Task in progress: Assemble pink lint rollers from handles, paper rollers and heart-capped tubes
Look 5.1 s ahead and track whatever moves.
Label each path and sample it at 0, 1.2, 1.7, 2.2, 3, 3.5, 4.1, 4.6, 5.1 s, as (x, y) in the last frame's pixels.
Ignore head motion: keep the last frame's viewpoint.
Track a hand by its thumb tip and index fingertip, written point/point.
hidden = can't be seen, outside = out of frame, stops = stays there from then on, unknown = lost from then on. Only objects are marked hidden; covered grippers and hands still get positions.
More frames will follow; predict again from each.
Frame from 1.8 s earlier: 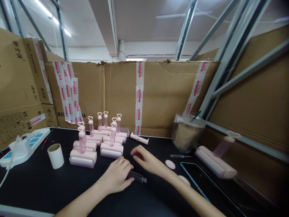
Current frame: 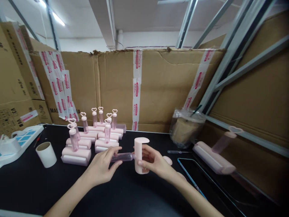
translucent heart-capped handle tube: (118, 158) (124, 165) (122, 169) (122, 164) (122, 172) stops
pink roller bracket: (139, 156) (138, 158) (136, 160) (135, 160) (138, 174) (140, 178) stops
white paper roll: (47, 155) (47, 155) (47, 155) (47, 155) (47, 155) (47, 155) (50, 153) (124, 151) (132, 171)
round pink end cap: (168, 160) (168, 160) (168, 160) (168, 160) (168, 160) (168, 160) (165, 158) (149, 144) (136, 156)
left hand: (119, 160)/(122, 150) (125, 164)/(127, 168) (125, 165)/(124, 174) (123, 168)/(124, 158) (124, 174)/(125, 170) (100, 147)/(100, 134) (53, 146)/(51, 135) (127, 160)/(124, 137) (138, 170)/(135, 148)
right hand: (138, 162)/(135, 148) (137, 166)/(135, 159) (136, 170)/(136, 168) (134, 167)/(135, 168) (135, 167)/(140, 173) (165, 155)/(163, 153) (167, 159)/(158, 152) (153, 146)/(150, 141) (140, 160)/(135, 152)

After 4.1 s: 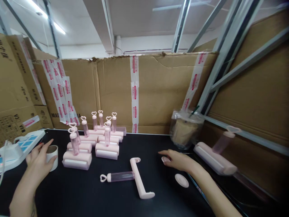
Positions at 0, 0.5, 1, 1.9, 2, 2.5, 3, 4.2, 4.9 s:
translucent heart-capped handle tube: (119, 177) (119, 177) (119, 177) (119, 177) (119, 177) (119, 177) (119, 177) (128, 178) (129, 188)
pink roller bracket: (137, 178) (137, 178) (137, 178) (137, 178) (137, 178) (137, 178) (137, 178) (140, 177) (134, 162)
white paper roll: (52, 158) (123, 153) (132, 173) (126, 159) (127, 160) (127, 155) (128, 153) (145, 141) (138, 151)
round pink end cap: (166, 160) (147, 146) (135, 158) hidden hidden hidden hidden (134, 134) hidden
round pink end cap: (182, 180) (182, 180) (182, 180) (181, 180) (181, 180) (145, 149) (141, 150) hidden hidden
left hand: (55, 151)/(52, 140) (127, 163)/(123, 140) (138, 172)/(135, 151) (119, 149)/(118, 138) (118, 149)/(118, 138) (116, 147)/(118, 144) (118, 148)/(118, 146) (131, 184)/(133, 173) (139, 177)/(134, 163)
right hand: (167, 161)/(159, 154) (151, 148)/(149, 143) (139, 162)/(134, 154) (184, 184)/(177, 172) (183, 181)/(177, 173) (148, 149)/(145, 146) (143, 154)/(141, 144) (156, 142)/(152, 142) (149, 147)/(147, 151)

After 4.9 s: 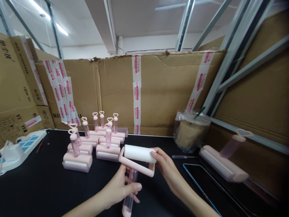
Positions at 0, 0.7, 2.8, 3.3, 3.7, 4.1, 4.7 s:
translucent heart-capped handle tube: (130, 194) (134, 197) (134, 207) (129, 206) (129, 204) (126, 177) (124, 176)
pink roller bracket: (136, 167) (137, 169) (134, 183) (130, 181) (129, 177) (135, 156) (132, 158)
white paper roll: (140, 154) (138, 159) (133, 169) (131, 167) (130, 165) (137, 147) (139, 149)
left hand: (141, 182)/(135, 166) (122, 152)/(127, 154) (128, 162)/(126, 163) (128, 162)/(125, 161) (128, 162)/(125, 156) (135, 170)/(129, 165) (134, 168)/(128, 166)
right hand: (151, 150)/(149, 154) (151, 152)/(149, 158) (144, 160)/(146, 168) (142, 160)/(149, 172) (140, 162)/(136, 158) (151, 147)/(144, 143) (130, 133)/(129, 131)

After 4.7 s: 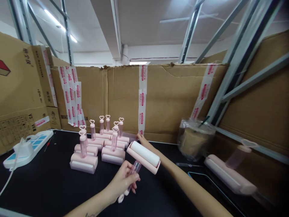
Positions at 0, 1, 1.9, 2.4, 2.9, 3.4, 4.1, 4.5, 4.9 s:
translucent heart-capped handle tube: (131, 178) (131, 173) (133, 180) (144, 125) (139, 133) (120, 148) (117, 144) (116, 146) (116, 147)
pink roller bracket: (141, 161) (146, 171) (148, 182) (151, 142) (139, 152) (122, 165) (116, 159) stops
white paper roll: (145, 154) (154, 167) (157, 181) (155, 153) (140, 160) (122, 174) (116, 167) stops
translucent roller cover: (130, 137) (168, 168) (161, 181) (157, 156) (140, 162) (122, 176) (116, 169) stops
left hand: (141, 171)/(134, 170) (137, 178)/(139, 170) (138, 188)/(141, 180) (132, 161)/(133, 151) (127, 154)/(126, 148) (107, 174)/(108, 166) (103, 164)/(103, 163) (105, 160)/(99, 152) (133, 186)/(126, 186)
right hand: (134, 138)/(134, 136) (158, 151)/(153, 144) (149, 165)/(144, 150) (168, 145)/(158, 141) (151, 164)/(149, 155) (131, 181)/(133, 167) (123, 173)/(126, 161) (131, 185)/(128, 159) (140, 192)/(141, 193)

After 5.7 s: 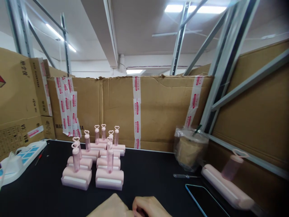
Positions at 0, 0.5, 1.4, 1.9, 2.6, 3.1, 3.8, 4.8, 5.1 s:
translucent heart-capped handle tube: (110, 160) (110, 160) (110, 160) (110, 160) (109, 159) (114, 159) (121, 193) (115, 179) (113, 177)
pink roller bracket: (110, 175) (110, 175) (110, 175) (110, 175) (109, 174) (124, 175) (133, 199) (127, 179) (125, 174)
white paper roll: (109, 182) (109, 182) (109, 182) (109, 182) (108, 182) (127, 185) (144, 202) (136, 177) (132, 171)
translucent roller cover: (109, 185) (109, 185) (109, 185) (109, 185) (107, 185) (127, 187) (147, 202) (154, 156) (155, 158)
left hand: outside outside outside outside (131, 215)/(123, 216) (112, 174)/(112, 169) (126, 204)/(125, 188) (120, 181)/(119, 178) (118, 177)/(117, 174)
right hand: (136, 212)/outside (136, 212)/(135, 216) (134, 210)/(135, 216) (134, 209)/(135, 216) (115, 182)/(118, 163) (132, 179)/(133, 166) (139, 185)/(135, 165) (158, 159)/(163, 160) (159, 162)/(162, 162)

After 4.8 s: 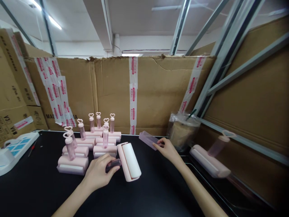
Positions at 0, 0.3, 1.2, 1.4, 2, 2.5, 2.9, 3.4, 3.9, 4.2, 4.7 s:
translucent heart-capped handle tube: (112, 164) (110, 162) (121, 183) (126, 190) hidden hidden hidden (122, 210) (123, 214) (122, 212) (137, 200)
pink roller bracket: (123, 163) (122, 158) (127, 159) (128, 167) (121, 199) (117, 200) (118, 205) (121, 204) (120, 203) (119, 199) (134, 176)
white paper roll: (132, 160) (129, 156) (128, 150) (128, 157) (117, 187) (117, 185) (118, 188) (120, 184) (117, 188) (113, 176) (111, 163)
left hand: (117, 165)/(116, 162) (115, 162)/(113, 159) (121, 166)/(124, 170) (116, 157)/(122, 178) (129, 186)/(126, 181) (128, 192)/(127, 184) (129, 195)/(125, 189) (132, 192)/(128, 187) (130, 184)/(127, 187) (124, 167)/(123, 170) (114, 169)/(114, 157)
right hand: (154, 143)/(158, 144) (153, 146)/(157, 145) (140, 153)/(141, 153) (141, 159)/(142, 157) (131, 179)/(129, 174) (127, 185)/(131, 175) (133, 187)/(131, 179) (134, 184)/(133, 181) (134, 184)/(132, 177) (133, 182)/(130, 171) (145, 184)/(142, 175)

